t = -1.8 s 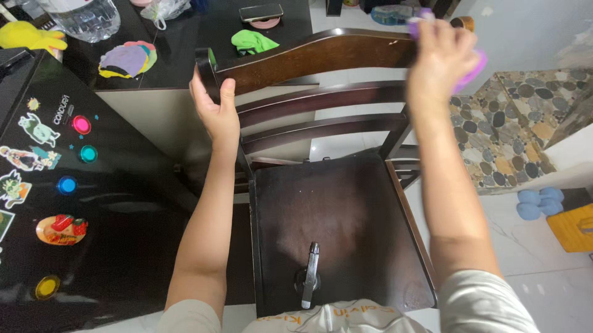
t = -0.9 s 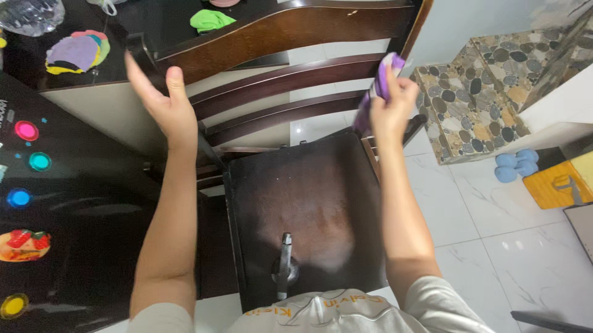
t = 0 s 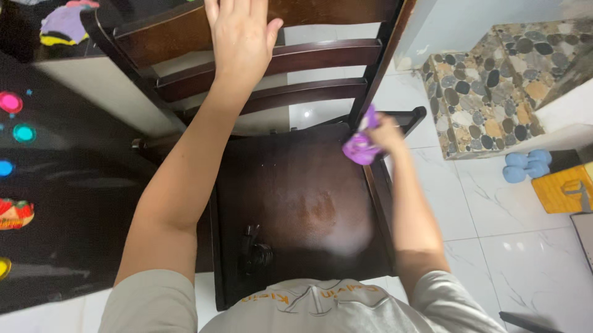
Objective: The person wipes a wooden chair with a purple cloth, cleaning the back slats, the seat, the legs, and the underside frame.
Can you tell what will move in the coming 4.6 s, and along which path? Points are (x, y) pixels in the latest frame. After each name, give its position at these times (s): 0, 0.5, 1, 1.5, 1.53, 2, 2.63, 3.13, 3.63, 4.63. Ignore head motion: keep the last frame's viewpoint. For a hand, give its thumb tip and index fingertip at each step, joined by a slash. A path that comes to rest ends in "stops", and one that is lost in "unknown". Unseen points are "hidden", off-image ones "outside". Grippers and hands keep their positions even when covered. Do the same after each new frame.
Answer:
purple cloth: (361, 143) (366, 128) (362, 144) (355, 90) (356, 90) (338, 103) (349, 132) (326, 147) (341, 167) (305, 126)
right hand: (369, 125)/(370, 114) (360, 103)/(356, 99) (358, 122)/(353, 119) (357, 97)/(370, 82) (356, 104)/(365, 80) (352, 92)/(351, 81) (352, 134)/(361, 101) (340, 138)/(355, 112) (327, 185)/(340, 158) (290, 146)/(307, 125)

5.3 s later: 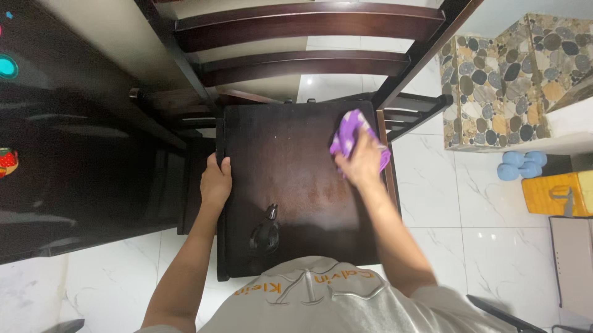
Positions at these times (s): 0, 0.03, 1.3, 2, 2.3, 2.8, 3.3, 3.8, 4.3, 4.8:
purple cloth: (354, 137) (357, 131) (345, 126) (378, 152) (377, 151) (347, 152) (321, 199) (319, 177) (276, 133) (324, 128)
black striped spray bottle: (266, 233) (266, 233) (275, 212) (287, 207) (286, 208) (275, 197) (269, 212) (273, 245) (274, 231) (274, 231)
left hand: (226, 158)/(217, 154) (227, 158)/(217, 154) (289, 239)/(271, 181) (305, 202)/(287, 170) (302, 212)/(291, 176) (283, 215)/(272, 170) (278, 233)/(267, 204) (271, 285)/(266, 220) (238, 155)/(219, 141) (239, 151)/(223, 139)
right hand: (342, 149)/(365, 121) (344, 148)/(367, 120) (318, 148)/(327, 119) (361, 168)/(377, 146) (361, 166)/(375, 140) (344, 163)/(345, 142) (320, 220)/(301, 205) (313, 185)/(295, 172) (270, 145)/(256, 130) (310, 127)/(307, 109)

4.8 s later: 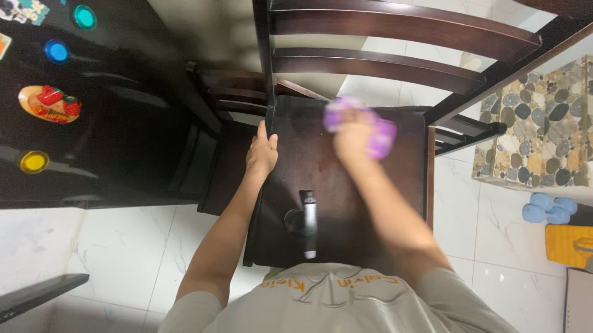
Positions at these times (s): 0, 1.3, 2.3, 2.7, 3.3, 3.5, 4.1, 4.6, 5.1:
purple cloth: (361, 128) (417, 123) (378, 133) (313, 110) (299, 121) (303, 138) (401, 139) (412, 140) (416, 163)
right hand: (347, 124)/(348, 105) (401, 132)/(414, 112) (362, 137)/(364, 116) (304, 124)/(289, 103) (285, 132)/(273, 118) (292, 148)/(276, 133) (381, 144)/(377, 120) (397, 136)/(400, 128) (403, 162)/(412, 149)

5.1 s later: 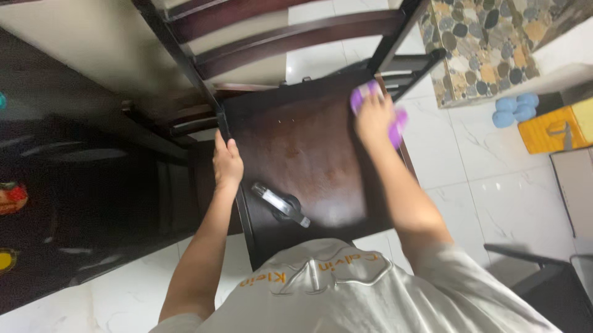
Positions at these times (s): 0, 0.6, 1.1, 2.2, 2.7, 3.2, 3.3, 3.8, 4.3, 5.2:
purple cloth: (378, 109) (381, 153) (324, 184) (415, 143) (408, 141) (400, 126) (391, 114) (389, 110) (386, 134) (376, 79)
black striped spray bottle: (283, 206) (272, 204) (230, 201) hidden hidden hidden hidden hidden hidden hidden
left hand: (230, 141)/(215, 130) (265, 207)/(243, 173) (262, 208)/(245, 189) unknown
right hand: (366, 114)/(369, 98) (348, 165)/(360, 136) (309, 207)/(296, 182) (401, 157)/(412, 129) (394, 155)/(406, 129) (387, 142)/(400, 114) (380, 131)/(392, 103) (384, 115)/(388, 92) (388, 150)/(380, 131) (372, 77)/(370, 69)

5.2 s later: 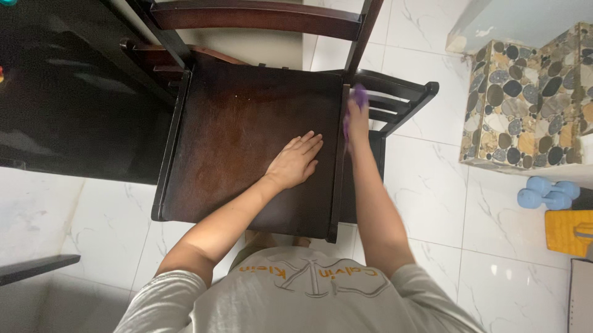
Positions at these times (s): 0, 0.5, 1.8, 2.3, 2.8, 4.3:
dark wooden chair: (261, 111) (253, 114) (200, 179) (201, 200) (193, 214) (261, 223)
purple cloth: (356, 106) (344, 172) (238, 246) (238, 261) (236, 269) (297, 288)
left hand: (315, 164)/(320, 142) (370, 64)/(355, 56) (155, 110)/(136, 106) (151, 132)/(132, 130) (120, 141)/(97, 140) unknown
right hand: (350, 102)/(356, 94) (345, 162)/(329, 162) (209, 248)/(214, 219) (211, 268)/(213, 244) (207, 282)/(211, 247) (265, 303)/(260, 253)

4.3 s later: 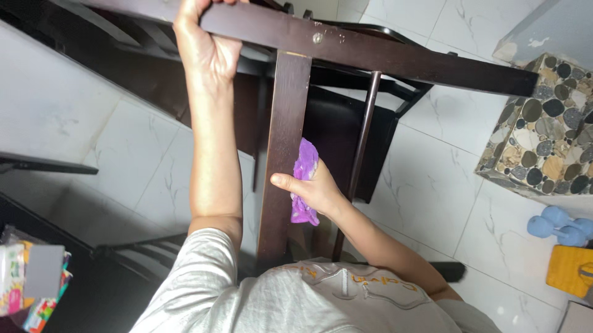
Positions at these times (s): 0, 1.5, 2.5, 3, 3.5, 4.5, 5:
dark wooden chair: (287, 111) (283, 87) (287, 88) (287, 85) (297, 97) stops
purple cloth: (305, 178) (283, 135) (292, 134) (297, 132) (466, 97) (346, 57) (344, 56)
right hand: (275, 178)/(279, 143) (266, 124)/(284, 113) (275, 121)/(288, 115) (284, 121)/(301, 110) (449, 104)/(460, 84) (319, 77)/(323, 45) (288, 58)/(300, 31)

